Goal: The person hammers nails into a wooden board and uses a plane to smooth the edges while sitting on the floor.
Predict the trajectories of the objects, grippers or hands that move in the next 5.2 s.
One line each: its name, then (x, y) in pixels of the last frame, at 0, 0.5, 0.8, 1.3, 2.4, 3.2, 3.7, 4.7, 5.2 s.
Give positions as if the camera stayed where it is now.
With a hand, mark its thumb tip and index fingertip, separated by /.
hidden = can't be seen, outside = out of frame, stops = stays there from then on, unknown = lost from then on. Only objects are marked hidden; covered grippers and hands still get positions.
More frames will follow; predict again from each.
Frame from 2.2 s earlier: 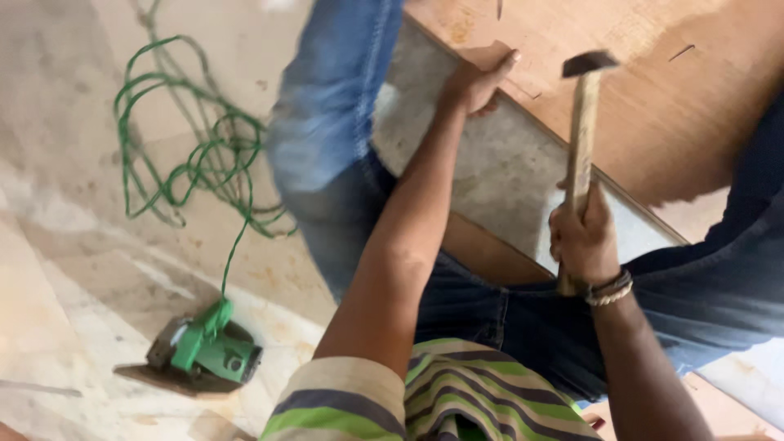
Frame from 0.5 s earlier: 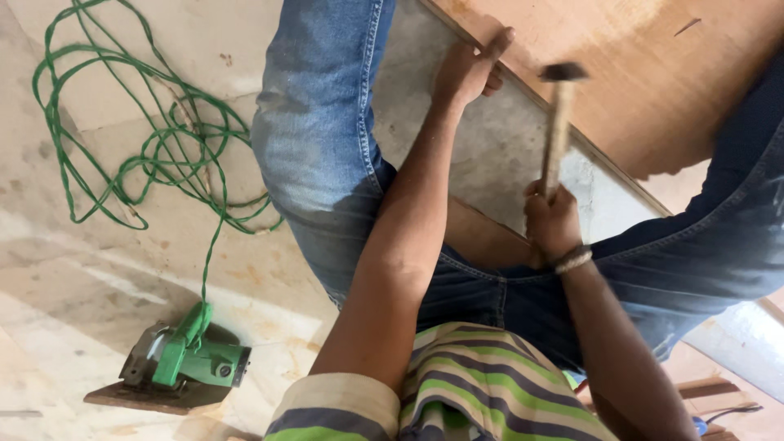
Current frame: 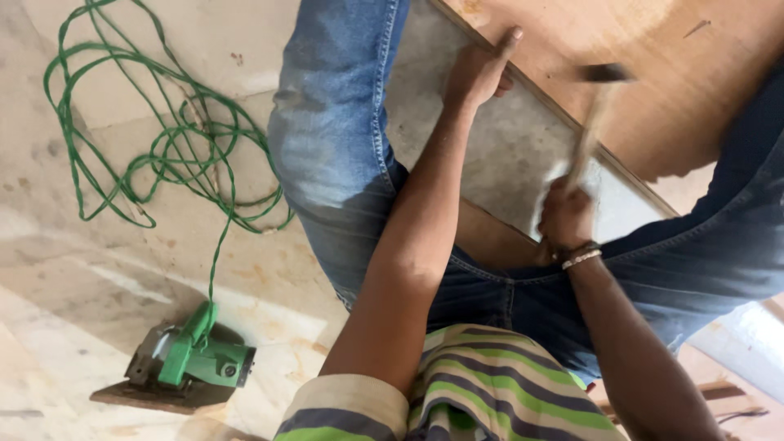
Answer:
wooden-handled hammer: (586, 142) (584, 141) (741, 248) (728, 255) (541, 165) (679, 159) (657, 270) (637, 371) (624, 366)
left hand: (518, 33)/(506, 70) (517, 32)/(504, 69) (513, 40)/(499, 77) (514, 42)/(497, 77) (505, 46)/(488, 90) (527, 67)/(502, 80) outside (617, 75)/(601, 61) (583, 109)/(565, 104)
right hand: (570, 179)/(567, 184) (587, 183)/(578, 176) (624, 196)/(618, 192) (609, 198)/(599, 196) (529, 196)/(524, 193) (593, 209)/(590, 199) outside (610, 386)/(616, 394) (599, 380)/(618, 389)

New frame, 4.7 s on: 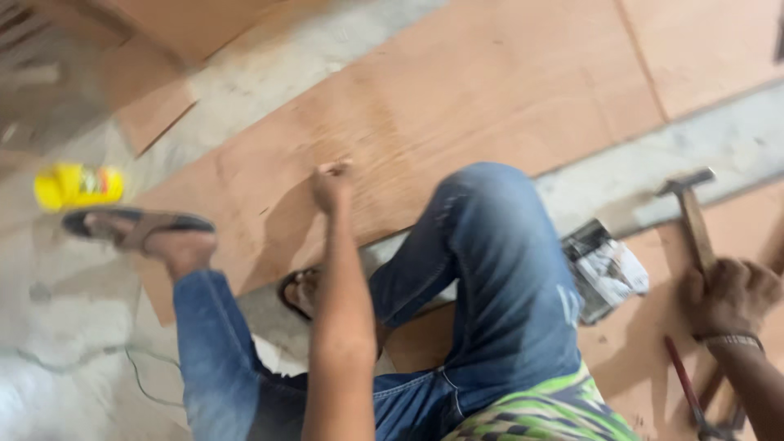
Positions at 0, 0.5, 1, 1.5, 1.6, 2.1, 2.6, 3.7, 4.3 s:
wooden-handled hammer: (697, 233) (668, 248) (655, 212) (616, 139) (595, 149) hidden hidden (349, 167) (344, 185)
left hand: (348, 165)/(337, 171) (377, 179)/(372, 187) (370, 187)/(372, 194) (338, 206)/(339, 204) (322, 205)/(326, 203) (354, 172)/(352, 172) (372, 173)/(371, 171) (333, 161)/(330, 159) (336, 159)/(330, 159)
right hand: (695, 275)/(716, 274) (665, 287)/(694, 274) (657, 252)/(678, 238) (618, 186)/(643, 173) (603, 197)/(625, 180) (555, 177)/(567, 166) (400, 172)/(402, 166) (364, 213)/(364, 196) (363, 218)/(362, 209)

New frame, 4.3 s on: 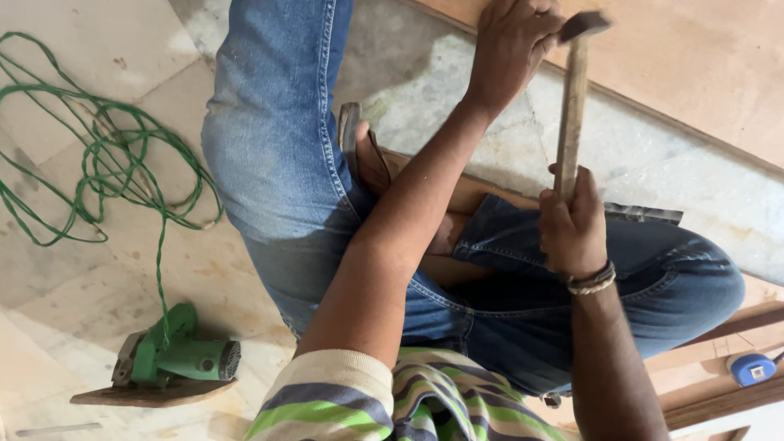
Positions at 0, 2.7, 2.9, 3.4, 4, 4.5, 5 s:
wooden-handled hammer: (572, 116) (578, 132) (749, 124) (715, 110) (600, 111) (569, 128) (573, 126)
left hand: (562, 38)/(559, 28) (550, 60)/outside (548, 57)/outside (546, 64)/outside (545, 68)/outside (545, 61)/outside (550, 68)/outside
right hand: (553, 189)/(556, 170) (586, 180)/(566, 186) (651, 199)/(641, 197) (607, 193)/(599, 182) (548, 189)/(538, 179) (589, 182)/(588, 173) (545, 183)/(533, 180)

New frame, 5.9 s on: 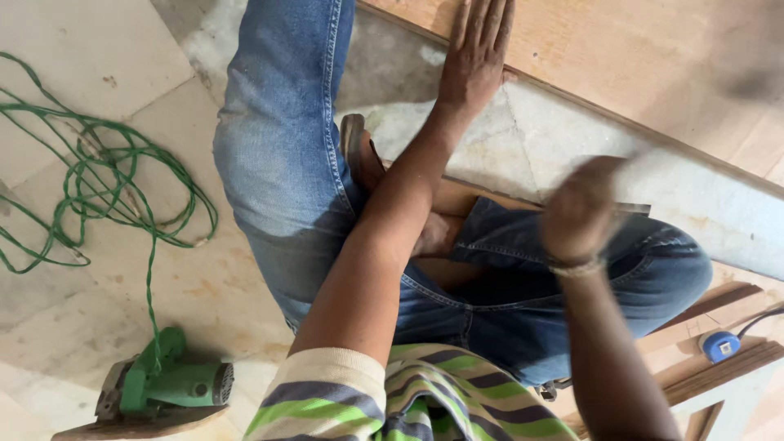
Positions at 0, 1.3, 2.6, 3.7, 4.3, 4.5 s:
wooden-handled hammer: (668, 141) (627, 81) (590, 64) (663, 150) (716, 128) (731, 116)
left hand: (517, 70)/outside (511, 61)/(527, 1) outside outside (575, 99)/(574, 96) (623, 86)/(620, 80)
right hand: (577, 177)/(575, 164) (563, 147)/(561, 137) (552, 103)/(546, 105) (617, 176)/(616, 174) (685, 156)/(677, 147) (694, 155)/(683, 144)

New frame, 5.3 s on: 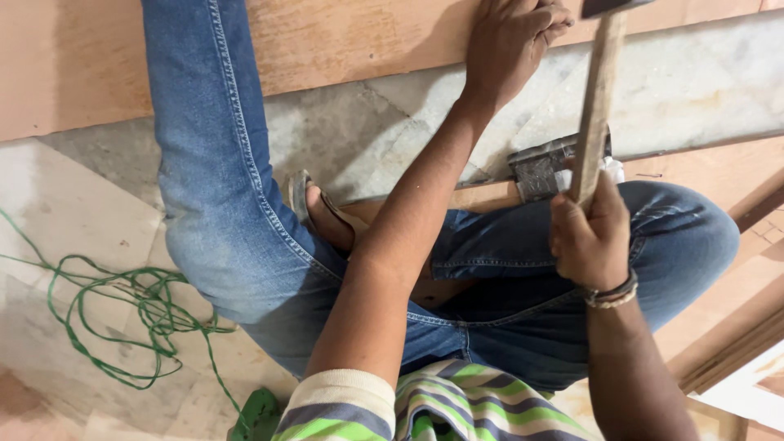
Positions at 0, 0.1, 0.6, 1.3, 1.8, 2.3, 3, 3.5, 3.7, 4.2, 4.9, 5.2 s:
wooden-handled hammer: (597, 104) (614, 110) (695, 159) (560, 126) (548, 133) (540, 117) (647, 123) (745, 165) (630, 181) (631, 181) (664, 135) (571, 129)
left hand: (567, 28)/(564, 18) (569, 26)/(563, 16) (571, 28)/(558, 16) (501, 81)/(483, 11) (508, 77)/(486, 1) (506, 76)/(484, 1) (504, 80)/(479, 7) stops
right hand: (564, 197)/(571, 161) (558, 214)/(570, 177) (592, 228)/(598, 194) (529, 192)/(542, 161) (527, 179)/(518, 180) (513, 174)/(526, 149) (561, 185)/(556, 164) (628, 211)/(634, 181) (574, 203)/(574, 188) (585, 210)/(596, 173) (585, 202)/(583, 185) (545, 180)/(534, 175)

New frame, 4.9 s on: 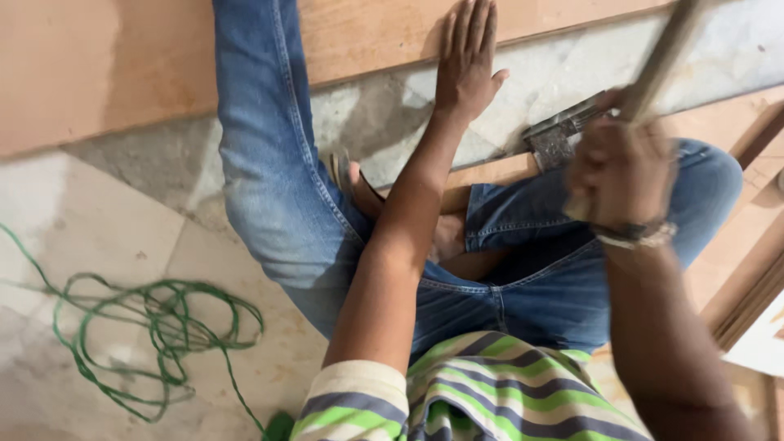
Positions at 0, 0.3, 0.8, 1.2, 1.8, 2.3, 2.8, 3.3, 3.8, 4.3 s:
wooden-handled hammer: (665, 55) (581, 78) (590, 75) (744, 110) (661, 41) (608, 96) (629, 94) (645, 76) (647, 61) outside
black and white plastic nail packet: (559, 137) (559, 137) (559, 137) (559, 137) (559, 137) (559, 137) (616, 95) (559, 98) (589, 65) (636, 68)
left hand: (509, 69)/(490, 1) (510, 71)/(492, 3) (506, 64)/(490, 2) (505, 70)/(495, 9) (508, 72)/(492, 11) (531, 69)/(534, 17) (582, 132)/(561, 101) (515, 97)/(494, 72) (539, 95)/(528, 81) (542, 77)/(535, 77)
right hand: (604, 129)/(601, 115) (563, 129)/(553, 125) (561, 127)/(555, 117) (642, 97)/(642, 81) (629, 52)/(627, 42) (639, 19)/(632, 42) (699, 26)/(678, 46) outside/(690, 5) outside (636, 5)/outside

